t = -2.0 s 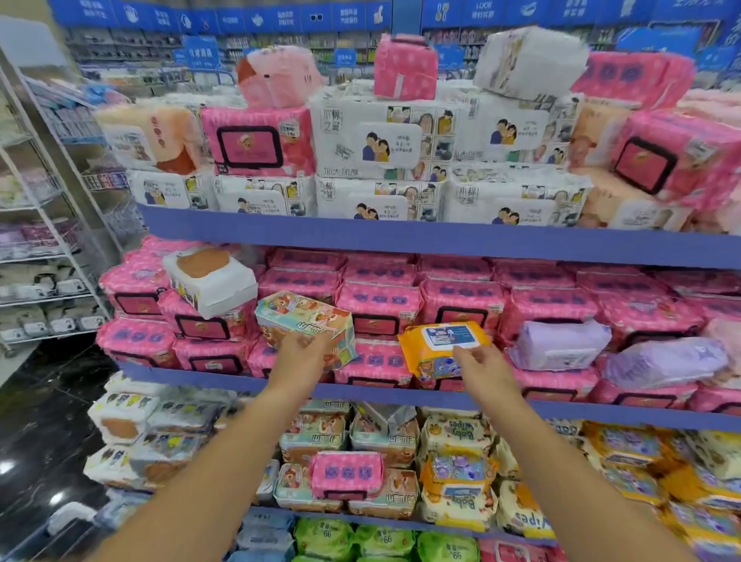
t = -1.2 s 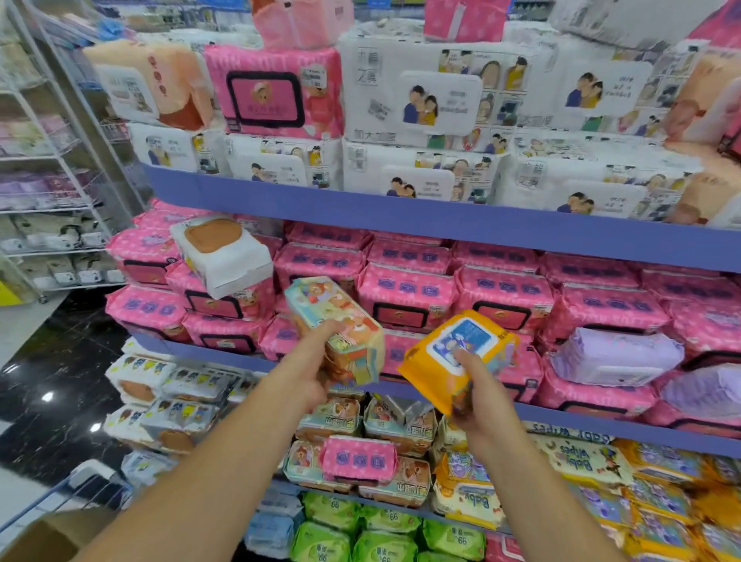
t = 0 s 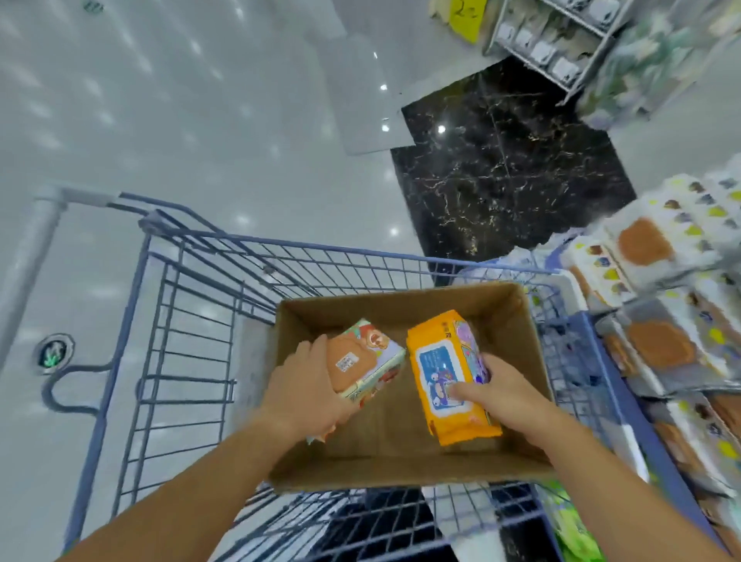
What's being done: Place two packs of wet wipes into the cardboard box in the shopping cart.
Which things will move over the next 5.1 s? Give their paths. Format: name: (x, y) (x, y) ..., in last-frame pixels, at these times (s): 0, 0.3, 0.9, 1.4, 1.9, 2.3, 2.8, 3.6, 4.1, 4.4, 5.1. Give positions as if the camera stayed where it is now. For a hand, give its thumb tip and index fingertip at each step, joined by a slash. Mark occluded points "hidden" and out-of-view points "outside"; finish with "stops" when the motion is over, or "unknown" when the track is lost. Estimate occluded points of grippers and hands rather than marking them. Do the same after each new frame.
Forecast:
teal cartoon wipes pack with brown lid: (353, 369) (363, 359) (350, 350) (342, 328) stops
orange wipes pack with blue label: (452, 377) (432, 365) (411, 338) (409, 326) stops
left hand: (368, 404)/(334, 341) (362, 382)/(346, 343) (334, 370)/(333, 326) (352, 346)/(338, 319) (407, 340)/(399, 339) (578, 365)/(557, 347) unknown
right hand: (443, 391)/(455, 369) (426, 372)/(440, 354) (420, 339)/(431, 339) (428, 330)/(433, 325) (459, 345)/(464, 336) (708, 406)/(699, 384) unknown

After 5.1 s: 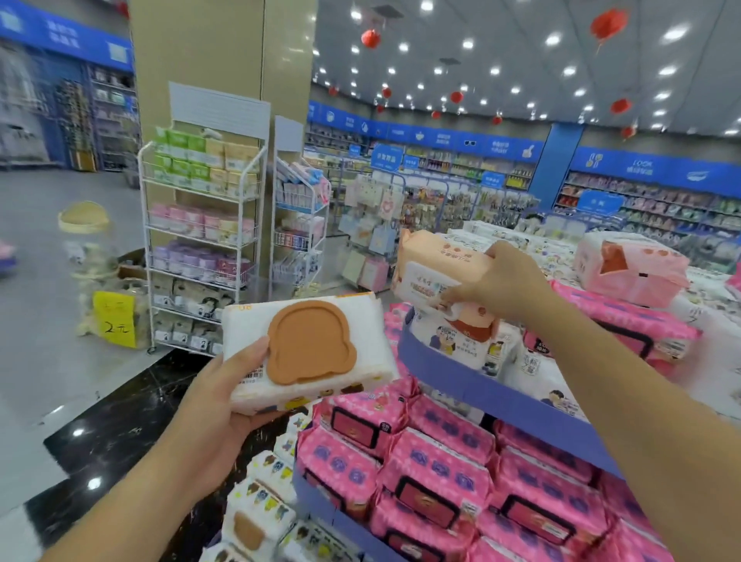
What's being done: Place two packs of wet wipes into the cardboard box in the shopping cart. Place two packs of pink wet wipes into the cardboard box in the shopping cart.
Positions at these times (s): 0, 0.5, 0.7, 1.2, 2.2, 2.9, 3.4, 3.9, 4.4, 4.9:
white wipes pack with brown bear lid: (308, 350) outside outside outside outside outside stops
peach wipes pack: (446, 282) outside outside outside outside outside stops
pale pink wipes pack: (630, 269) (630, 269) (630, 269) (630, 269) (630, 269) (630, 269) (630, 269) (630, 269) (630, 269) (654, 279)
left hand: (260, 355)/(280, 349) outside outside outside outside outside outside (734, 394)/(695, 383) (669, 222)/(633, 215) (686, 255)/(628, 281)
right hand: (437, 299)/(476, 276) outside outside outside outside outside outside outside outside outside

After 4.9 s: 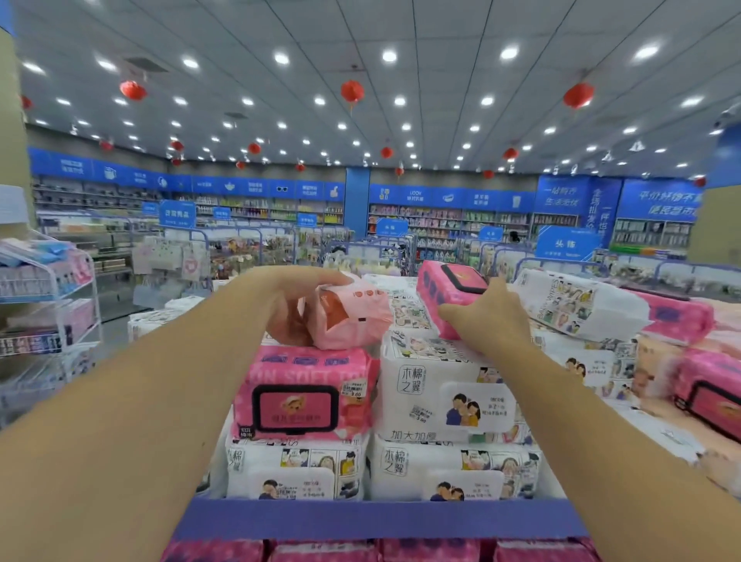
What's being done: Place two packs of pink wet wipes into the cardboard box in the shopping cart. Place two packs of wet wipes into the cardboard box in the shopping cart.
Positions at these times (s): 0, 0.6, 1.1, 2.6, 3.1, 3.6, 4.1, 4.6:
pale pink wipes pack: (345, 313) (131, 414) hidden hidden hidden hidden hidden hidden
hot pink wipes pack with black-rimmed lid: (454, 297) (375, 339) hidden hidden hidden hidden hidden hidden
left hand: (353, 288)/(329, 320) (98, 400)/(150, 372) unknown
right hand: (440, 310)/(479, 291) (374, 408)/(422, 304) unknown

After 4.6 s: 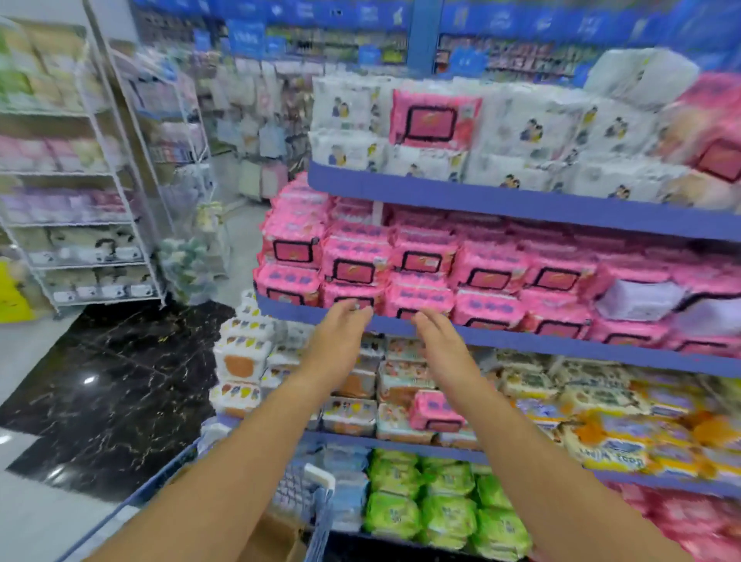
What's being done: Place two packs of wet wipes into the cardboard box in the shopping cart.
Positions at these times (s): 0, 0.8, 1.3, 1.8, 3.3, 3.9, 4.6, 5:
hot pink wipes pack with black-rimmed lid: (433, 119) (433, 119) (457, 87) (491, 41) outside outside outside outside
white wipes pack with family picture: (640, 76) (640, 76) (631, 66) (637, 73) (148, 551) (170, 554) outside outside
left hand: (364, 302)/(355, 294) (500, 68)/(477, 60) unknown
right hand: (417, 312)/(418, 305) (592, 73)/(587, 65) (629, 49)/(662, 34) (643, 65)/(673, 53) (162, 553)/(142, 523) outside/(193, 523) outside outside

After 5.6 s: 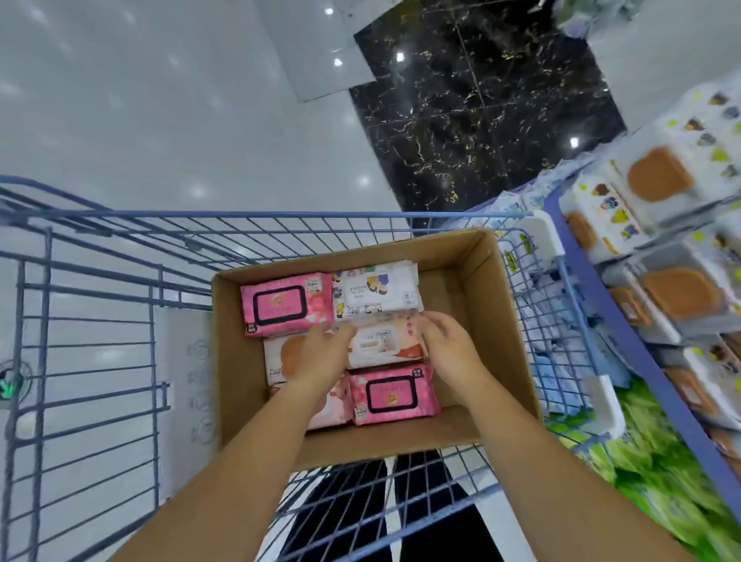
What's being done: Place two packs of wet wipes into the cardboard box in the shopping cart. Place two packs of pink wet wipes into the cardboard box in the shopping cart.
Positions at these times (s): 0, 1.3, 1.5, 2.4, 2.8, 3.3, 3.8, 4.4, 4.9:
hot pink wipes pack with black-rimmed lid: hidden hidden hidden hidden hidden hidden hidden (276, 508) (300, 396)
hot pink wipes pack with black-rimmed lid: hidden hidden hidden hidden hidden hidden hidden (641, 412) (409, 388)

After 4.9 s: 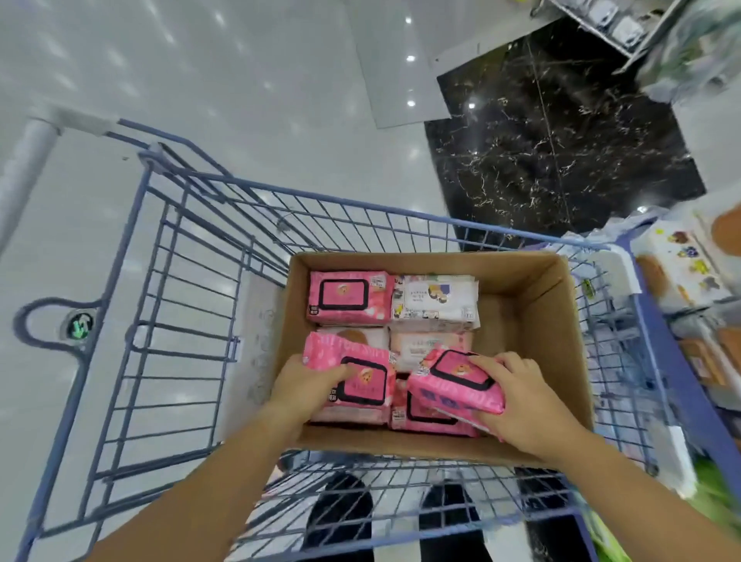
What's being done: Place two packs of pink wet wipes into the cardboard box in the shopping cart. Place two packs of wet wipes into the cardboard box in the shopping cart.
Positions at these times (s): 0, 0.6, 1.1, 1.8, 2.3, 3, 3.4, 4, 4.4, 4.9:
hot pink wipes pack with black-rimmed lid: (351, 370) (345, 352) (340, 333) (359, 416) hidden hidden hidden hidden hidden hidden
hot pink wipes pack with black-rimmed lid: (456, 386) (433, 350) (423, 340) (525, 434) hidden hidden hidden hidden hidden hidden
left hand: (360, 366)/(345, 363) (345, 349)/(346, 358) (352, 353)/(352, 360) (597, 343)/(558, 313) unknown
right hand: (463, 410)/(467, 353) (444, 371)/(450, 354) (443, 355)/(448, 345) (711, 400)/(672, 372) unknown

